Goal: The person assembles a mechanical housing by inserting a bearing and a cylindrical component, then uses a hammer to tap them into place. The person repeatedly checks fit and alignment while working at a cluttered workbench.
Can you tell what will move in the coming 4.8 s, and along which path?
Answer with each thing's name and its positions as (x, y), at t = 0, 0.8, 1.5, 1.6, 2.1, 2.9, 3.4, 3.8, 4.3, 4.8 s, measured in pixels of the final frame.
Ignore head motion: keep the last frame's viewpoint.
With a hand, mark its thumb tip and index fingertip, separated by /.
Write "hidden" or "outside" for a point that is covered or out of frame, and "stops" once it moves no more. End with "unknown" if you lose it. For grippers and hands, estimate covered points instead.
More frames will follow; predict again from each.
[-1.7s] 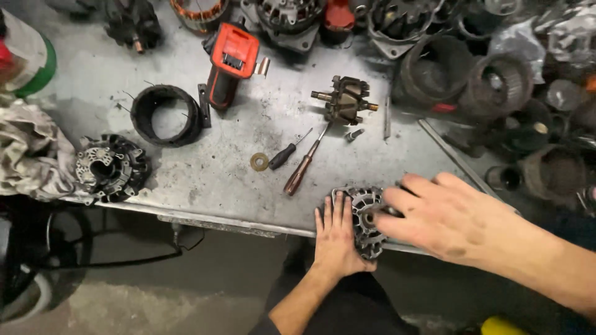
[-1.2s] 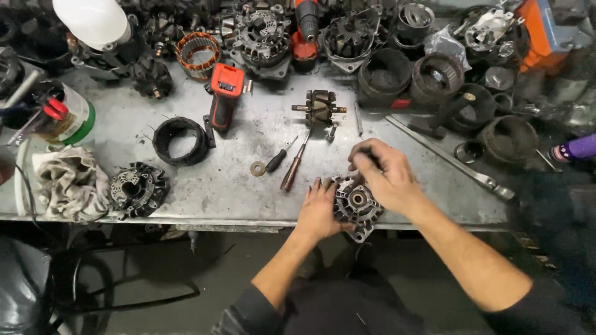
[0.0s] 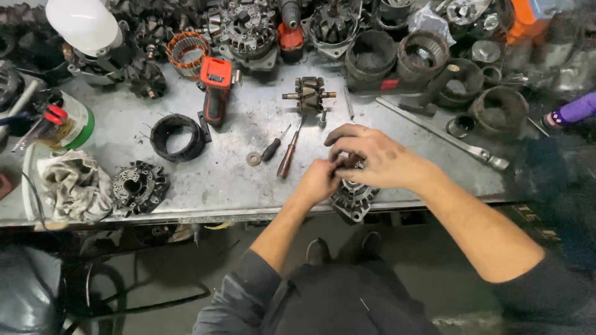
large brown-handled screwdriver with metal cap: (349, 164) (360, 155) (398, 155) (396, 156) (392, 157) (391, 146) (388, 145) (384, 156) (382, 158) (377, 152)
left hand: (344, 177)/(346, 169) (351, 178)/(346, 168) (360, 229)/(343, 165) (361, 231)/(342, 165) (362, 223)/(340, 164) (360, 225)/(341, 166) (358, 222)/(339, 163) (357, 221)/(337, 162) (376, 181)/(375, 176) (370, 177)/(369, 165)
right hand: (337, 167)/(332, 156) (351, 138)/(377, 101) (429, 114)/(410, 137) (419, 116)/(403, 139) (394, 146)/(391, 152) (396, 133)/(392, 159) (394, 130)/(404, 128) (393, 161)/(393, 161) (367, 150)/(379, 147) (380, 158)/(397, 140)

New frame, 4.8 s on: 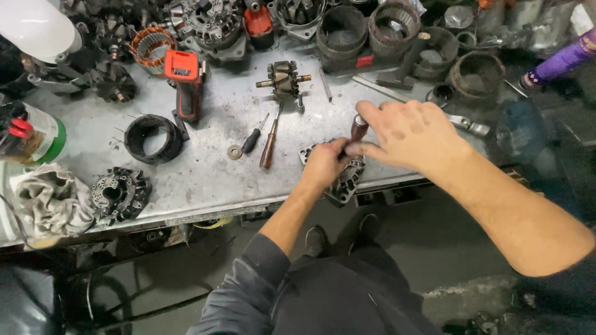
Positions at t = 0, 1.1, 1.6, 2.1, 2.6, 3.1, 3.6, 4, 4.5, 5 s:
large brown-handled screwdriver with metal cap: (356, 135) (352, 140) (352, 137) (356, 127) (362, 141) (418, 131) (452, 175) (447, 194) (447, 202) (435, 213)
left hand: (353, 161)/(350, 150) (359, 156)/(356, 142) (369, 150)/(361, 139) (368, 146)/(355, 130) (356, 167)/(348, 147) (343, 164)/(341, 155) (347, 166)/(342, 155) (345, 160)/(345, 156) (348, 160)/(344, 156) (334, 131)/(317, 127)
right hand: (357, 139)/(373, 120) (352, 144)/(362, 128) (362, 135)/(369, 121) (355, 134)/(370, 116) (367, 143)/(366, 132) (435, 143)/(435, 126) (475, 184)/(486, 171) (472, 209)/(481, 198) (472, 215)/(479, 205) (455, 216)/(468, 200)

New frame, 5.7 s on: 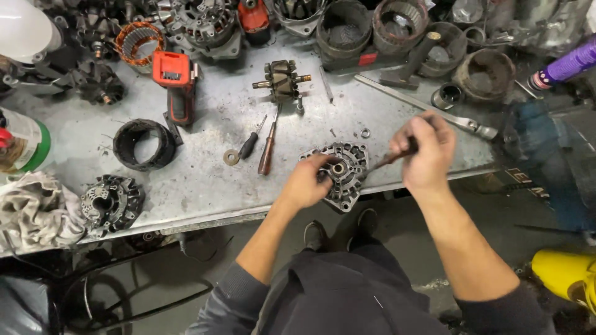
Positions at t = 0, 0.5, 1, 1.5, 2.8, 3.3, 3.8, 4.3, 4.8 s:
large brown-handled screwdriver with metal cap: (391, 156) (366, 162) (344, 157) (347, 143) hidden hidden (341, 173) (356, 140) (367, 136)
left hand: (328, 181)/(335, 161) (341, 215)/(322, 158) (350, 216)/(319, 157) (350, 211)/(318, 158) (352, 212)/(329, 173) (354, 206)/(329, 166) (347, 207)/(319, 158) (342, 206)/(315, 158) (337, 208)/(324, 180)
right hand: (415, 120)/(418, 125) (381, 127)/(381, 154) (344, 142)/(337, 154) (350, 127)/(359, 162) unknown

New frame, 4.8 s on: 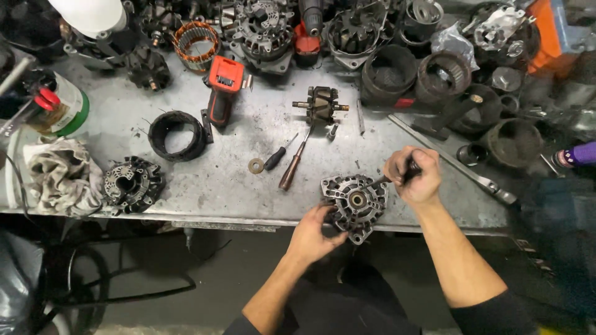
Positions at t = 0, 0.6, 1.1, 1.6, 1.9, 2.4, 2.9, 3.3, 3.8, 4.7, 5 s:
large brown-handled screwdriver with metal cap: (393, 177) (370, 173) (369, 182) (378, 174) (384, 174) (379, 174) (382, 173) (381, 173) (369, 172) (410, 181) (455, 199)
left hand: (346, 237)/(338, 208) (375, 186)/(374, 178) (377, 194)/(372, 181) (379, 185)/(382, 173) (382, 189)/(374, 172) (376, 187)/(378, 174) (377, 193)/(372, 174) (383, 193)/(371, 171) (367, 186)/(363, 183) (357, 195)/(357, 182) (352, 190)/(349, 184)
right hand: (418, 153)/(404, 175) (375, 151)/(396, 161) (383, 178)/(377, 179) (392, 162)/(393, 165) (395, 153)/(406, 156) (388, 160)/(391, 164) (381, 186)/(386, 156) (376, 179)/(400, 159) (373, 193)/(384, 157) (411, 169)/(427, 146) (448, 194)/(473, 175)

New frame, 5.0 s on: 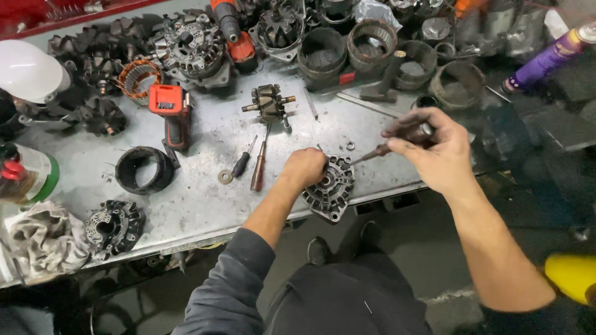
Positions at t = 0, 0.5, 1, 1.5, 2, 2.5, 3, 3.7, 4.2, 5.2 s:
large brown-handled screwdriver with metal cap: (389, 147) (432, 216) (426, 230) (424, 234) (419, 214) (336, 162) (332, 158) (321, 147) (317, 140) (324, 163)
left hand: (320, 172)/(316, 167) (317, 166)/(318, 160) (316, 170)/(316, 165) (315, 174)/(313, 169) (337, 163)/(332, 163) (317, 181)/(319, 174) (315, 179)/(317, 172) (316, 185)/(315, 166) (311, 171)/(312, 163) (309, 190)/(308, 182)
right hand: (382, 145)/(397, 120) (449, 215)/(461, 203) (446, 229)/(458, 219) (445, 233)/(457, 224) (436, 211)/(451, 195) (331, 155)/(340, 137) (322, 156)/(327, 142) (350, 138)/(317, 125) (330, 143)/(305, 122) (337, 163)/(332, 146)

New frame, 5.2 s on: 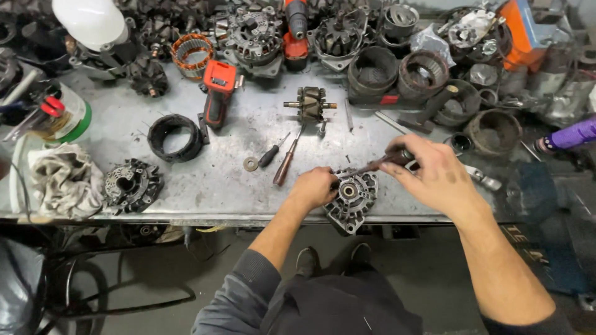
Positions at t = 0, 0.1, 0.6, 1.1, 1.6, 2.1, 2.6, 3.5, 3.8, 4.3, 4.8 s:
large brown-handled screwdriver with metal cap: (374, 166) (384, 172) (382, 188) (371, 191) (365, 181) (377, 179) (376, 176) (372, 183) (373, 190) (375, 186) (380, 198)
hammer with dark wooden handle: (428, 112) (428, 112) (428, 112) (428, 112) (428, 112) (428, 112) (428, 112) (428, 112) (428, 112) (416, 111) (497, 135)
left hand: (333, 192)/(334, 185) (334, 191)/(333, 185) (336, 192)/(331, 184) (351, 198)/(352, 184) (359, 204)/(354, 191) (357, 201)/(365, 184) (371, 197)/(366, 188) (394, 195)/(379, 196) (395, 196)/(375, 201) (390, 187)/(389, 200) (399, 205)/(382, 210)
right hand: (387, 169)/(388, 151) (393, 172)/(400, 158) (393, 191)/(395, 175) (376, 194)/(371, 179) (362, 185)/(367, 161) (362, 177)/(388, 169) (365, 168)/(397, 171) (387, 151)/(380, 132) (431, 111)/(439, 84) (415, 111)/(417, 111) (477, 188)/(483, 198)

